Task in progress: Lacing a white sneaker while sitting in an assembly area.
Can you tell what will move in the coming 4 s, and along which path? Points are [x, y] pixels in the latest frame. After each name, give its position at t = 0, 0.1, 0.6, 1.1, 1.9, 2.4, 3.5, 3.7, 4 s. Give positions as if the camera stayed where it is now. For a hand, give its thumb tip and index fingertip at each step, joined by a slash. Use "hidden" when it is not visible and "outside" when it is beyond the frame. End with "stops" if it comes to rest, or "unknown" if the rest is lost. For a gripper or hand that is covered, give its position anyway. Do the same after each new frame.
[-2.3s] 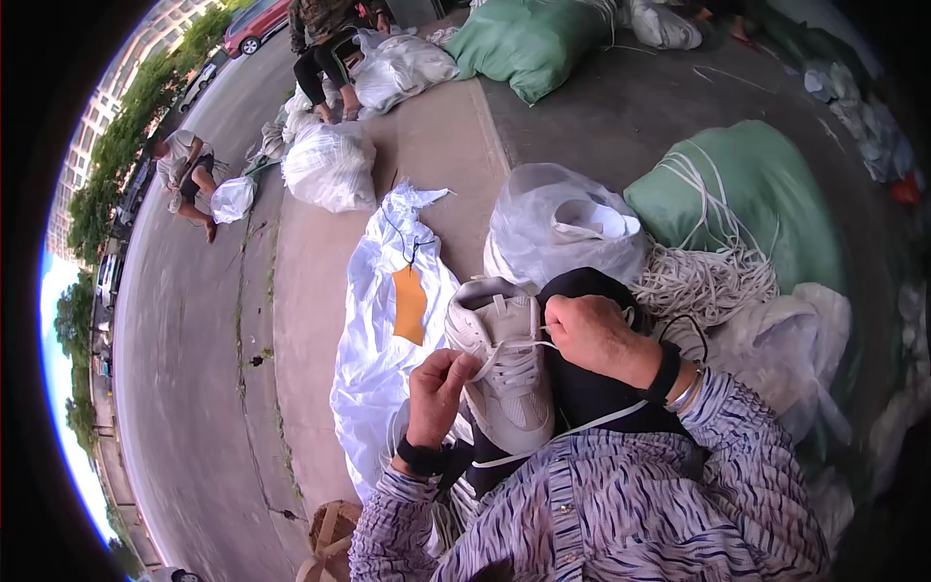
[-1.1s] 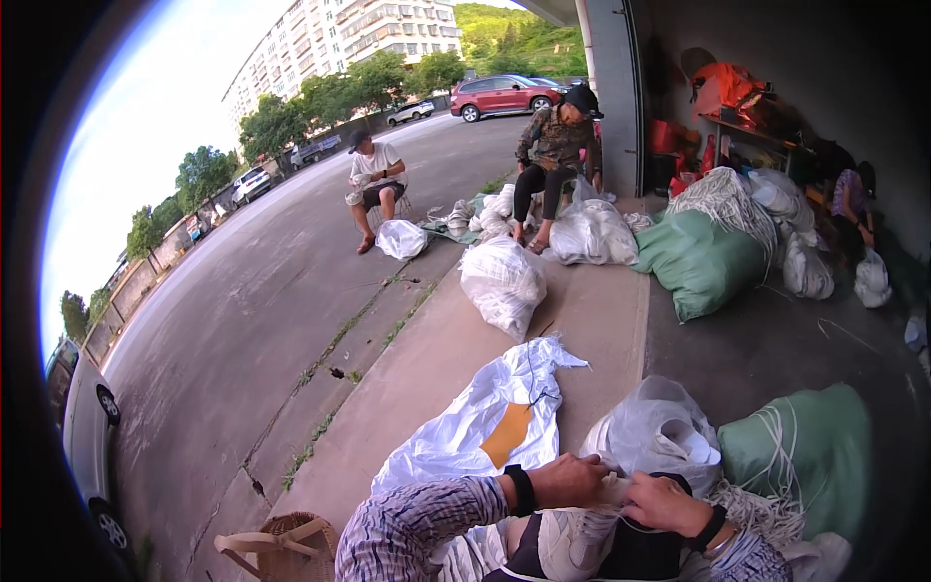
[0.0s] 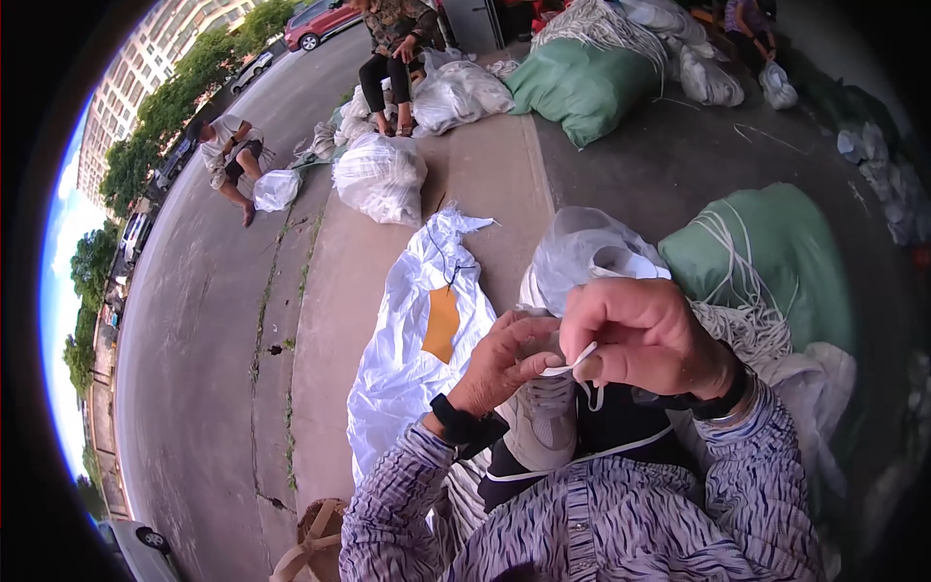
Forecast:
white sneaker: [538, 415] [543, 412] [533, 388] stops
white shoelace: [564, 368] [565, 362] [541, 360] [541, 367] [540, 367] [539, 374] [539, 376] stops
left hand: [552, 345]/[554, 330] [566, 367]/[575, 358] [427, 339]/[449, 341] [391, 331]/[412, 326] [422, 349]/[428, 338] [490, 357]/[497, 357] [508, 364]/[508, 373] [509, 362]/[511, 370] [513, 357]/[506, 362]
right hand: [590, 366]/[586, 355] [581, 365]/[574, 347] [649, 291]/[646, 294] [589, 351]/[594, 350] [583, 343]/[579, 335] [573, 354]/[571, 348] [594, 381]/[597, 376] [589, 361]/[594, 354] [533, 348]/[530, 343]

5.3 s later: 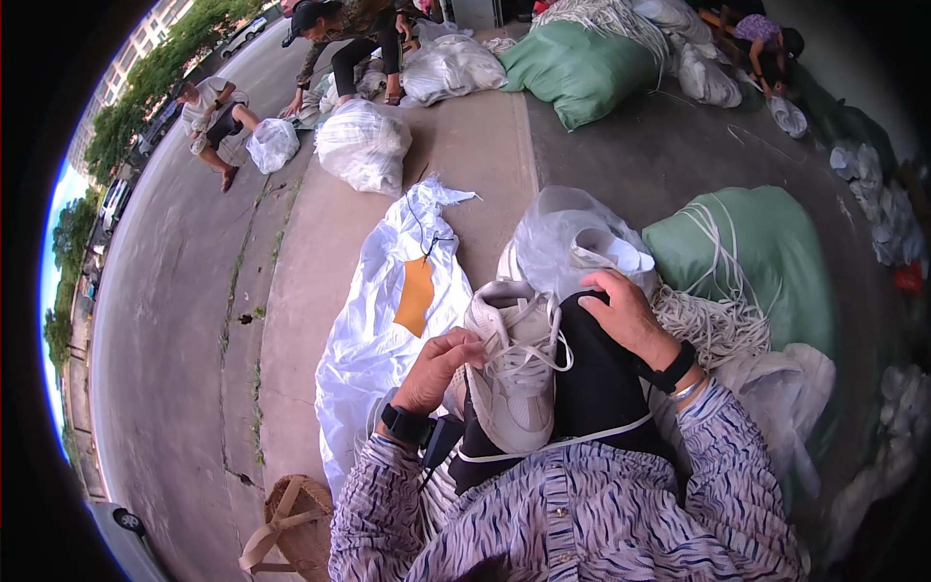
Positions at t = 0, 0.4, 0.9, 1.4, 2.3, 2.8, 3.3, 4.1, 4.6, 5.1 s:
white sneaker: [512, 368] [512, 366] [470, 377] [418, 361] [492, 382] [317, 455] [236, 464] [396, 501] [380, 485] [380, 485]
white shoelace: [524, 355] [521, 351] [466, 364] [381, 364] [495, 371] hidden hidden hidden hidden hidden
left hand: [478, 342]/[483, 358] [492, 339]/[481, 332] [400, 311]/[410, 316] [384, 345]/[394, 335] [432, 309]/[463, 315] [241, 512]/[259, 456] [290, 497]/[274, 478] [405, 543]/[404, 528] [393, 536]/[357, 516] [465, 536]/[459, 520]
right hand: [586, 302]/[587, 291] [566, 327]/[562, 317] [518, 335]/[501, 318] [503, 333]/[492, 323] [490, 294]/[485, 313] [323, 354]/[323, 348] [450, 431]/[438, 423] [469, 399]/[458, 403] [526, 329]/[509, 324] [617, 276]/[607, 275]

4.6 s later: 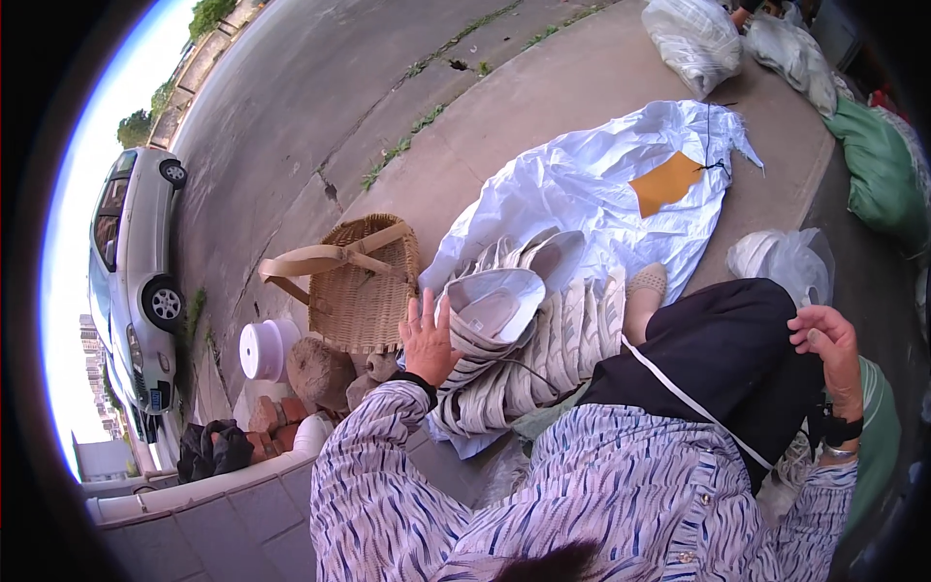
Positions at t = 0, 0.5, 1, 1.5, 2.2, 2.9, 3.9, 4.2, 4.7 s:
white sneaker: [824, 326] [824, 326] [824, 326] [815, 324] hidden [882, 236] [753, 323] [762, 349] [739, 344]
left hand: [460, 359]/[447, 312] [550, 428]/[557, 407] [750, 363]/[787, 324] [755, 334]/[775, 324] [767, 343]/[791, 335] [799, 338]/[830, 308] [791, 294]/[787, 237] [781, 335]/[797, 263] [762, 346]/[789, 279]
right hand: [811, 332]/[801, 313] [845, 361]/[839, 350] [782, 380]/[778, 376] [798, 329]/[799, 328] unknown

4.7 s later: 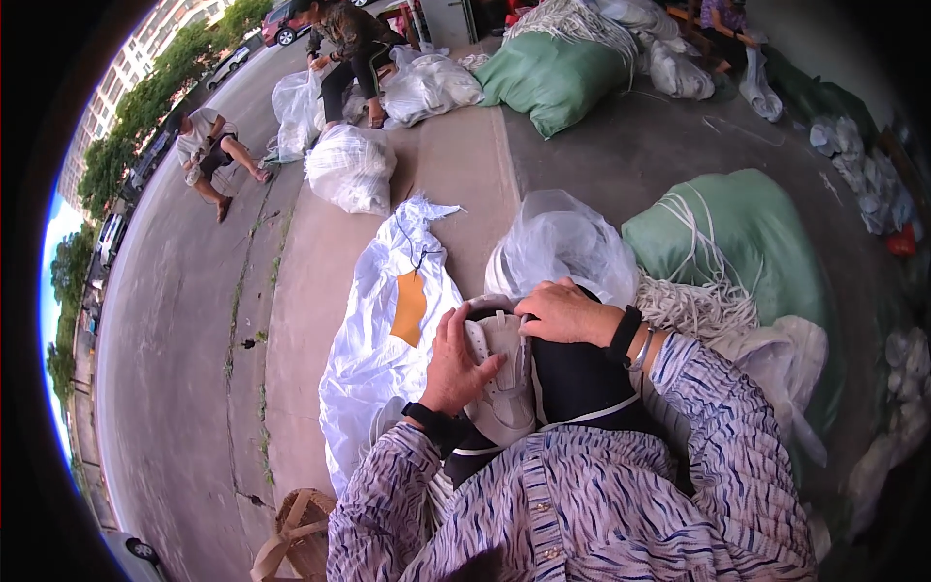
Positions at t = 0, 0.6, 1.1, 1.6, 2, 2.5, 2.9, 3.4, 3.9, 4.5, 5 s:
white sneaker: [498, 371] [505, 368] [475, 355] [495, 357] [495, 357] [495, 357] [495, 357] [499, 369] stops
white shoelace: [567, 422] [567, 422] [570, 379] [572, 323] [579, 309] [529, 380] [534, 374] [510, 321] [516, 385] [520, 385] [524, 387]
left hand: [499, 360]/[465, 306] [506, 352]/[470, 303] [543, 360]/[534, 317] [479, 363]/[499, 374] [436, 375]/[438, 380] [537, 377]/[537, 383] [528, 363]/[523, 364] [495, 345]/[480, 304] [496, 380]/[465, 317] unknown
right hand: [526, 329]/[526, 321] [545, 360]/[535, 328] [573, 405]/[573, 402] [666, 280]/[664, 291] [727, 236]/[727, 238] [539, 373]/[528, 376] [552, 359]/[548, 363] [515, 316]/[520, 319] [523, 371]/[528, 368] [521, 370]/[526, 372] [513, 380]/[517, 384]

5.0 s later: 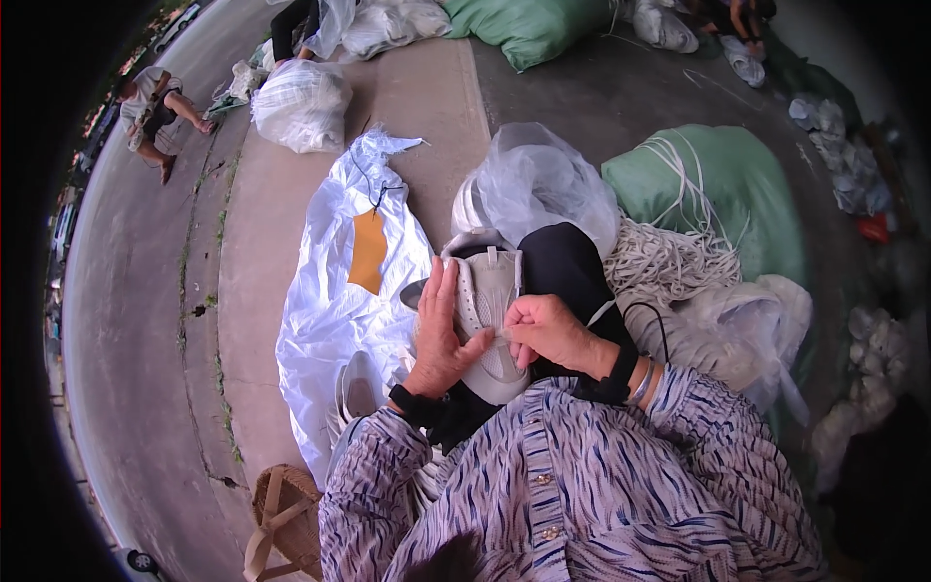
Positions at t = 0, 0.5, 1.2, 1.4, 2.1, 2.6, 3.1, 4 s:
white shoelace: [503, 335] [502, 332] [462, 331] [435, 332] [458, 330] [481, 335] [484, 336] [510, 343]
left hand: [486, 333]/[450, 263] [495, 359]/[455, 285] [482, 339]/[482, 335] [457, 333]/[453, 333] [210, 294]/[218, 294] [138, 473]/[146, 476] [133, 378]/[140, 392] [511, 324]/[502, 320]
right hand: [506, 333]/[511, 338] [510, 337]/[513, 338] [501, 331]/[503, 327] [519, 340]/[519, 333] [781, 253]/[765, 258] [882, 294]/[878, 283] [799, 259]/[799, 249] [536, 329]/[539, 328]

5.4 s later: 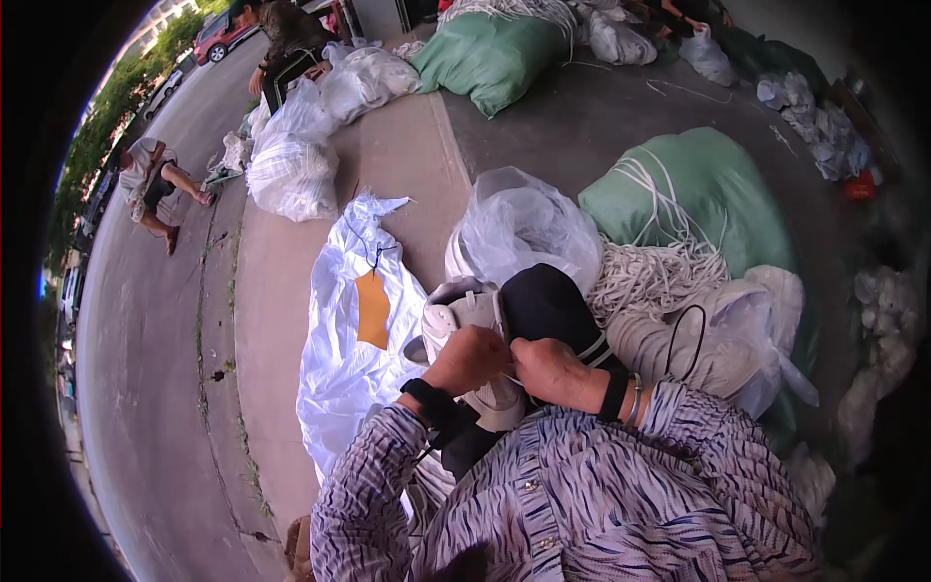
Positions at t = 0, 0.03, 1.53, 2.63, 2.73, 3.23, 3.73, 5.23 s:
white sneaker: [474, 349] [473, 350] [486, 360] hidden hidden [465, 315] [485, 347] [472, 357]
white shoelace: [511, 377] [509, 378] [499, 394] hidden hidden hidden [503, 399] [519, 367]
left hand: [503, 359]/[500, 359] [503, 360]/[500, 360] [476, 337]/[480, 337] [480, 357]/[472, 353] [483, 356]/[475, 352] [469, 330]/[473, 339] [483, 328]/[481, 332] [473, 379]/[471, 386]
right hand: [517, 358]/[522, 354] [517, 358]/[522, 355] [517, 369]/[513, 357] [475, 351]/[482, 338] [476, 351]/[483, 336] [496, 355]/[501, 346] [499, 340]/[505, 350] [460, 307]/[463, 321]

